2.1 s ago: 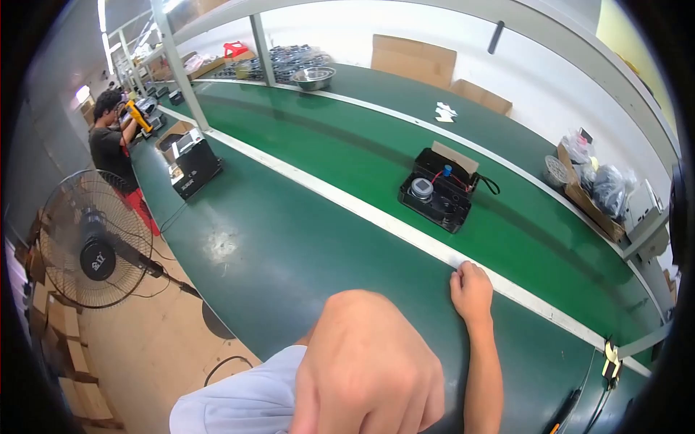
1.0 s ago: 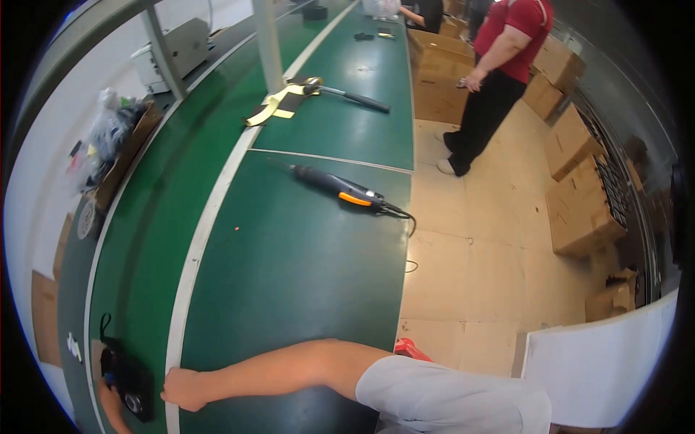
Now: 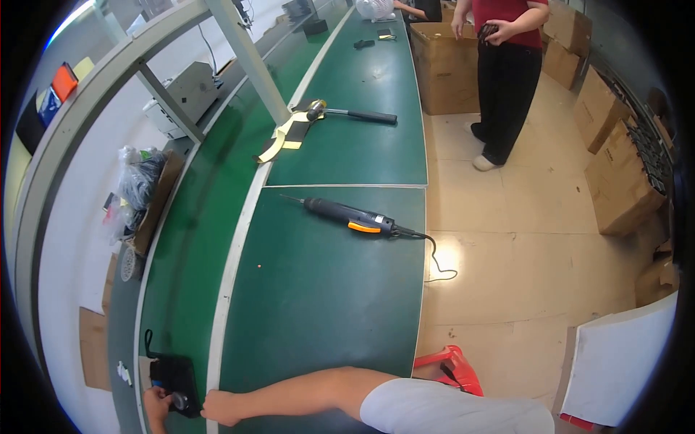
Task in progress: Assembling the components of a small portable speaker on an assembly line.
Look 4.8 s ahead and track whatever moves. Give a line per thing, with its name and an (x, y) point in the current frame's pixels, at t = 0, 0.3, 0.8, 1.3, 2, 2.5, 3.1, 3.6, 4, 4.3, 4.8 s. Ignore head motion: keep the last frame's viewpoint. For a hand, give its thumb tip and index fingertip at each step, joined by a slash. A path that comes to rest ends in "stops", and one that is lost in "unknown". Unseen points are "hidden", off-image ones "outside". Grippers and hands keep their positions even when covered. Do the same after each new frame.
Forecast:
black portable speaker: (174, 384) (170, 384) outside outside outside outside outside (248, 433) (257, 433) stops
left hand: (169, 400)/(162, 396) (166, 403)/(160, 403) outside outside outside outside outside outside outside outside outside
right hand: (223, 417)/(215, 412) (218, 419)/(210, 413) (222, 419)/(215, 414) (226, 418)/(227, 412) outside outside outside outside outside outside outside

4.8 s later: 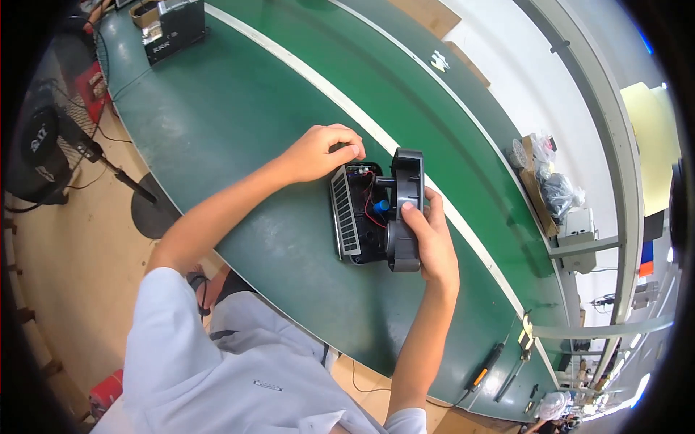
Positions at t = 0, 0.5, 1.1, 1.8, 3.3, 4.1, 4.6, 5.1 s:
left hand: (354, 146)/(356, 152) (358, 181)/(358, 179) (358, 181)/(356, 179) (354, 184)/(356, 167) (343, 182)/(342, 178) (344, 178)/(342, 175) (337, 158)/(340, 152) (337, 135)/(338, 134)
right hand: (405, 202)/(415, 188) (386, 210)/(411, 190) (377, 214)/(413, 182) (365, 212)/(403, 177) (367, 248)/(392, 183) (362, 244)/(386, 186) (362, 232)/(386, 188) (369, 230)/(380, 189)

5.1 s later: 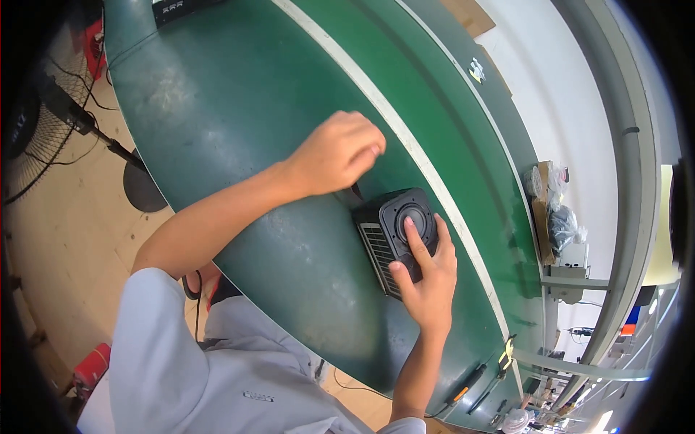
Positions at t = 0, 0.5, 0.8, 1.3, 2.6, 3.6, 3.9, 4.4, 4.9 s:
black portable speaker: (397, 239) (395, 243) (395, 238) (404, 266) (402, 259) (542, 249) (531, 217) (561, 255) (561, 255)
left hand: (375, 153)/(376, 151) (366, 117)/(371, 130) (358, 119)/(361, 136) (396, 218)/(387, 212) (328, 184)/(356, 190) (415, 393)/(444, 368) (437, 392)/(470, 378) (425, 397)/(455, 374) (436, 421)/(470, 398)
right hand: (392, 261)/(411, 220) (475, 228)/(472, 224) (417, 208)/(420, 220) (384, 239)/(408, 232) (441, 332)/(472, 283) (483, 241)/(521, 225) (488, 229)/(517, 210) (466, 233)/(491, 218) (454, 247)/(456, 253)

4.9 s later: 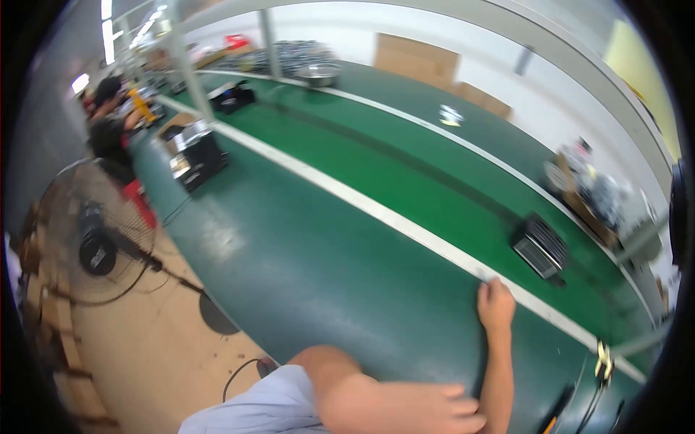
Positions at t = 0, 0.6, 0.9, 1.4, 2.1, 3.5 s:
left hand: outside/(478, 425) outside/(417, 433) outside outside/(411, 429) outside/(417, 423) outside/(420, 423)

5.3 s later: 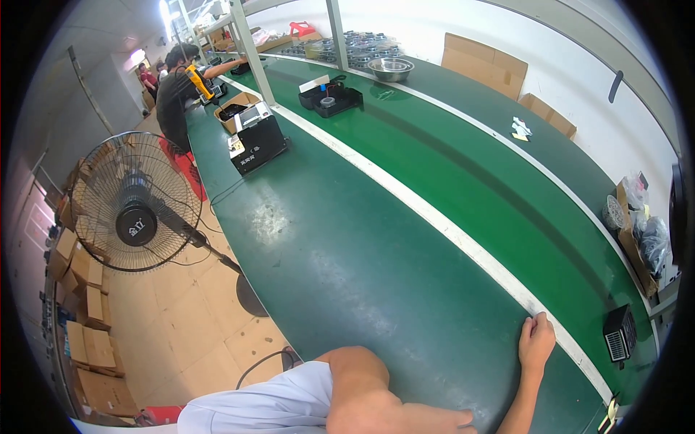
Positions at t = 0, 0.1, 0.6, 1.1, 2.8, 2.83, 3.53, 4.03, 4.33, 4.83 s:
left hand: outside outside outside outside outside outside outside/(451, 425) outside outside outside

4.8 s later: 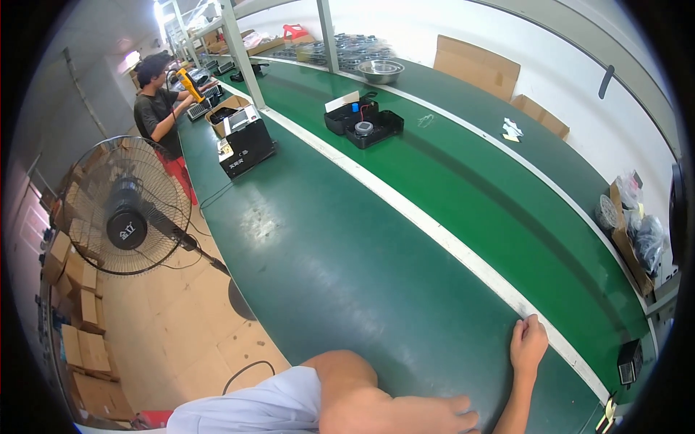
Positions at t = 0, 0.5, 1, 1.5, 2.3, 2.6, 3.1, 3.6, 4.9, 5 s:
black portable speaker: (364, 123) (364, 123) (364, 123) (364, 123) (389, 138) (391, 138) (463, 194) (481, 330) (489, 342) (488, 341)
left hand: outside outside outside outside (363, 141)/(358, 136) (364, 140)/(358, 131) (410, 201)/(405, 197) (446, 338)/(425, 331) (468, 290)/(468, 283) (479, 291)/(479, 273)
right hand: (522, 323)/(525, 330) (521, 322)/(525, 329) (521, 322)/(525, 329) (514, 317)/(519, 322) (511, 323)/(515, 328) (512, 321)/(516, 326) (502, 317)/(492, 310) (529, 322)/(491, 303) (539, 324)/(532, 306) (538, 322)/(533, 303)

